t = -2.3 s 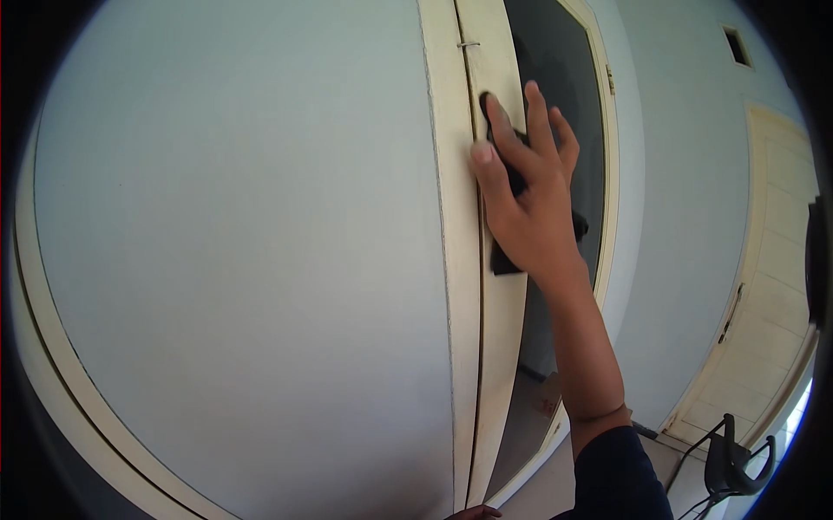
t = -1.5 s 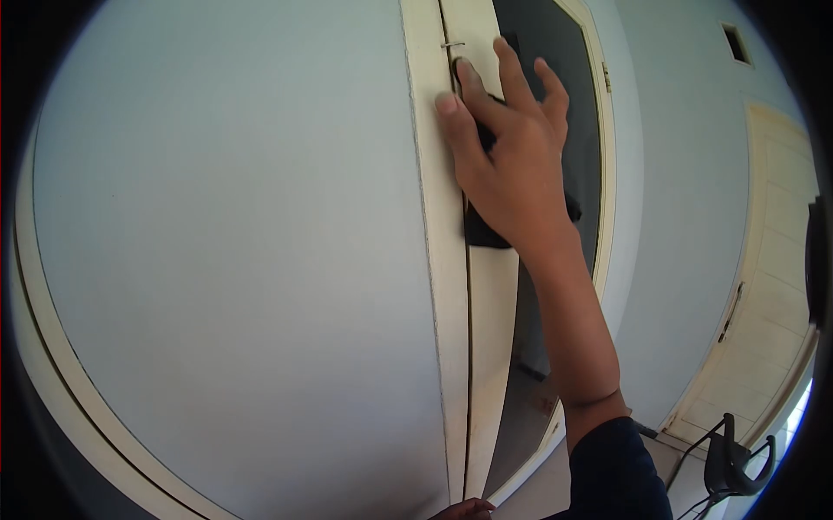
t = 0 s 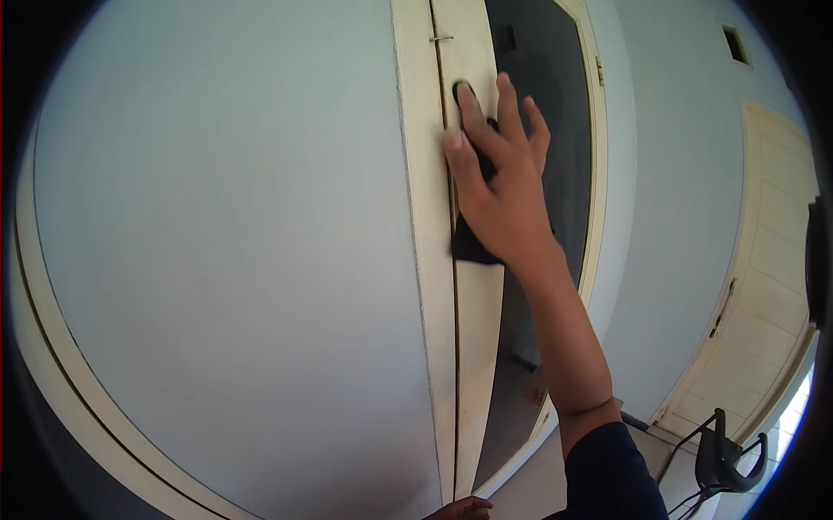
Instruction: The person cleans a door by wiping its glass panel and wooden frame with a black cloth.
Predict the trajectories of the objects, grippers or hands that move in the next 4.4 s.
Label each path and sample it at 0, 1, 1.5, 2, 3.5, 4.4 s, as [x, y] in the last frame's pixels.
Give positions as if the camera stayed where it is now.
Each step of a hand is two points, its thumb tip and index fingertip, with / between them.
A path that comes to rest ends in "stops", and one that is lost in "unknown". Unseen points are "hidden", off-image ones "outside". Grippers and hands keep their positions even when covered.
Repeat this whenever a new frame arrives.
black cloth: [483, 173] [500, 206] [491, 288] [557, 326] [529, 474] [491, 481]
left hand: [488, 508]/[493, 509] [488, 502]/[492, 501] [480, 505]/[484, 503] [531, 472]/[529, 475] [484, 473]/[487, 479] [471, 469]/[474, 465]
right hand: [450, 140]/[461, 101] [490, 114]/[490, 88] [470, 272]/[482, 226] [558, 310]/[558, 294] [505, 476]/[498, 474] [489, 448]/[484, 458]

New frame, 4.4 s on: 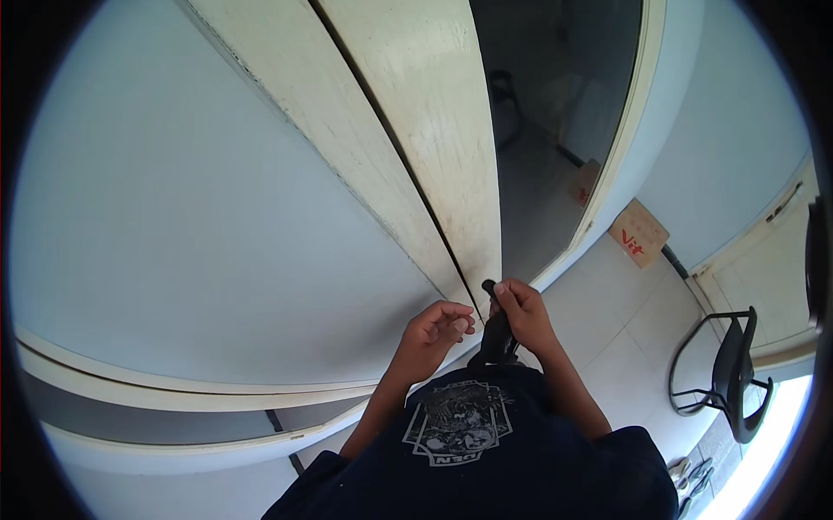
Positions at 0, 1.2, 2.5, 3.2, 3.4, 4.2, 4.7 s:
black cloth: [495, 335] [466, 310] [481, 313] [491, 314] [478, 314] [479, 309] [497, 291]
left hand: [464, 323]/[470, 315] [436, 342]/[446, 337] [437, 352]/[451, 339] stops
right hand: [497, 287]/[491, 300] [468, 257]/[467, 274] [476, 267]/[480, 283] [480, 266]/[487, 277] [473, 260]/[478, 278] [481, 255]/[483, 272] [502, 244]/[501, 256]

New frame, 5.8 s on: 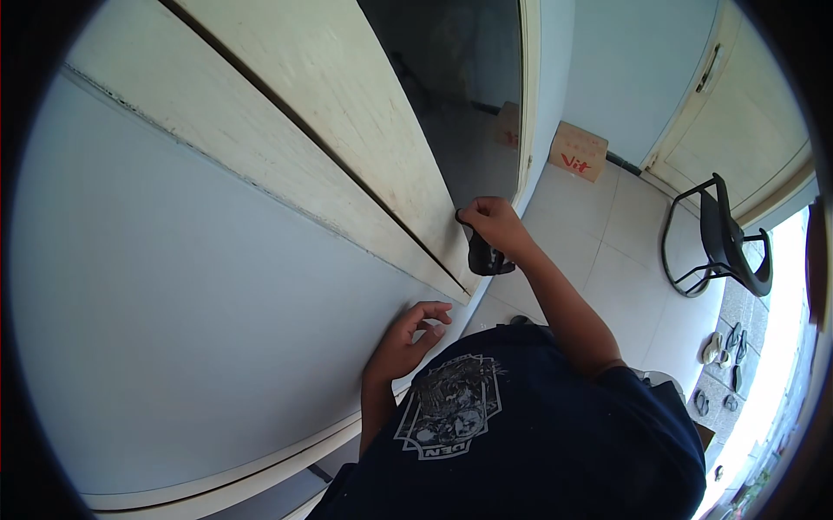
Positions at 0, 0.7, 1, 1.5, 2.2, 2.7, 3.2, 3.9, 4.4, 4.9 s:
black cloth: [485, 253] [470, 247] [448, 255] [441, 244] [439, 267] [434, 266] [430, 263] [471, 261] [452, 228] [439, 134]
right hand: [463, 210]/[468, 218] [459, 198]/[462, 211] [430, 207]/[438, 216] [418, 189]/[427, 201] [417, 211]/[428, 225] [415, 212]/[424, 224] [407, 206]/[418, 216] [449, 206]/[455, 221] [423, 168]/[439, 183] [386, 56]/[437, 83]

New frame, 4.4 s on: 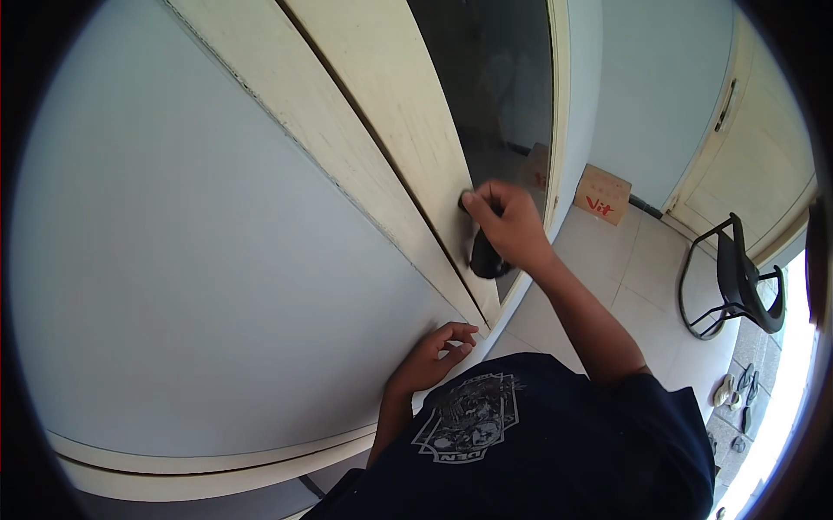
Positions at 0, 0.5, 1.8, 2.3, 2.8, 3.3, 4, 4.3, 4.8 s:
black cloth: [485, 253] [483, 169] [469, 50] [477, 178] [479, 195] [444, 37] [451, 7] [512, 237] [463, 16]
right hand: [464, 198]/[477, 213] [445, 99]/[483, 126] [412, 83]/[474, 51] [448, 214]/[487, 175] [448, 231]/[489, 192] [350, 7]/outside outside [448, 244]/[489, 215] outside

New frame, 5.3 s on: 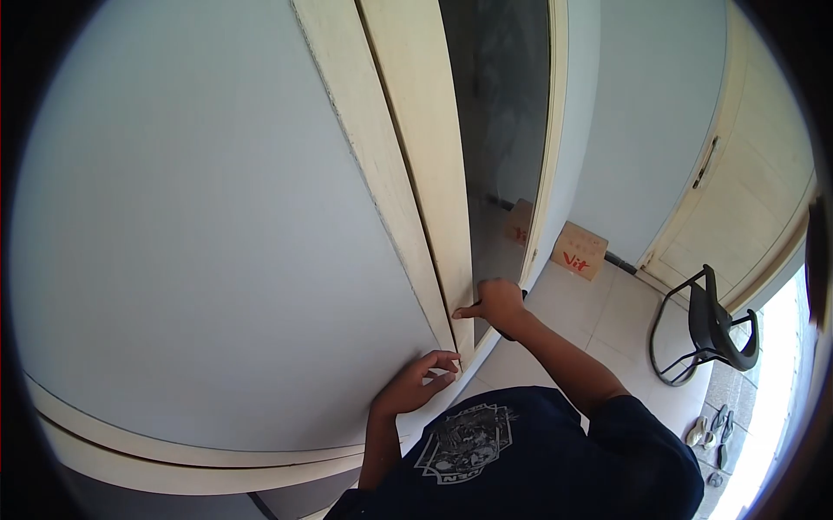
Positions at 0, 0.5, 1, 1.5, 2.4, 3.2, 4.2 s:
black cloth: [504, 325] [497, 365] [517, 344] [534, 340] [532, 208] [457, 19] outside
left hand: [452, 376]/[459, 359] [455, 371]/[460, 358] [498, 328]/[492, 329] [514, 315]/[511, 314] [447, 297]/[448, 296] [431, 296]/[435, 295] [429, 297]/[435, 298]
right hand: [458, 316]/[488, 301] [474, 335]/[486, 346] [504, 326]/[506, 328] [524, 323]/[520, 323] [530, 177]/[522, 159] outside outside

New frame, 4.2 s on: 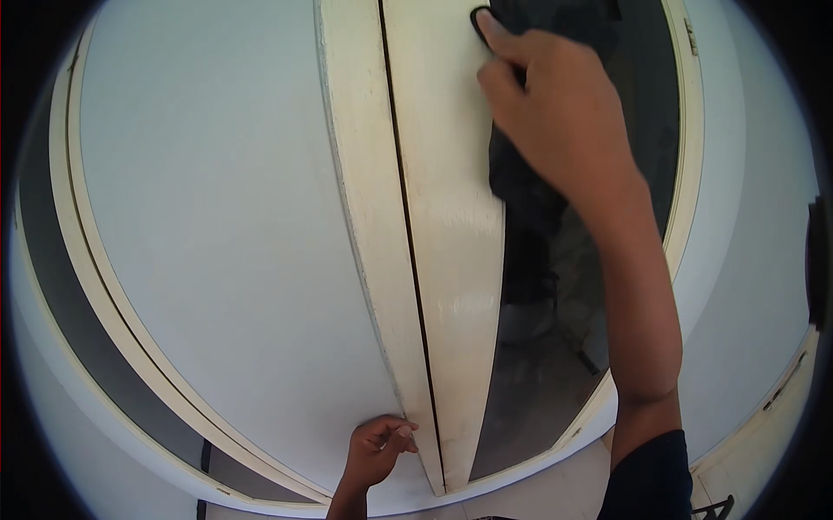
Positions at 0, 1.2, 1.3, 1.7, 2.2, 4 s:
black cloth: [521, 175] [456, 151] [440, 217] [430, 14] [411, 75] hidden
left hand: [406, 428]/[413, 431] [403, 441]/[410, 442] [388, 458]/[395, 462] [342, 471]/[349, 479] outside outside
right hand: [497, 68]/[489, 30] [423, 34]/[430, 28] [415, 113]/[411, 81] outside outside outside

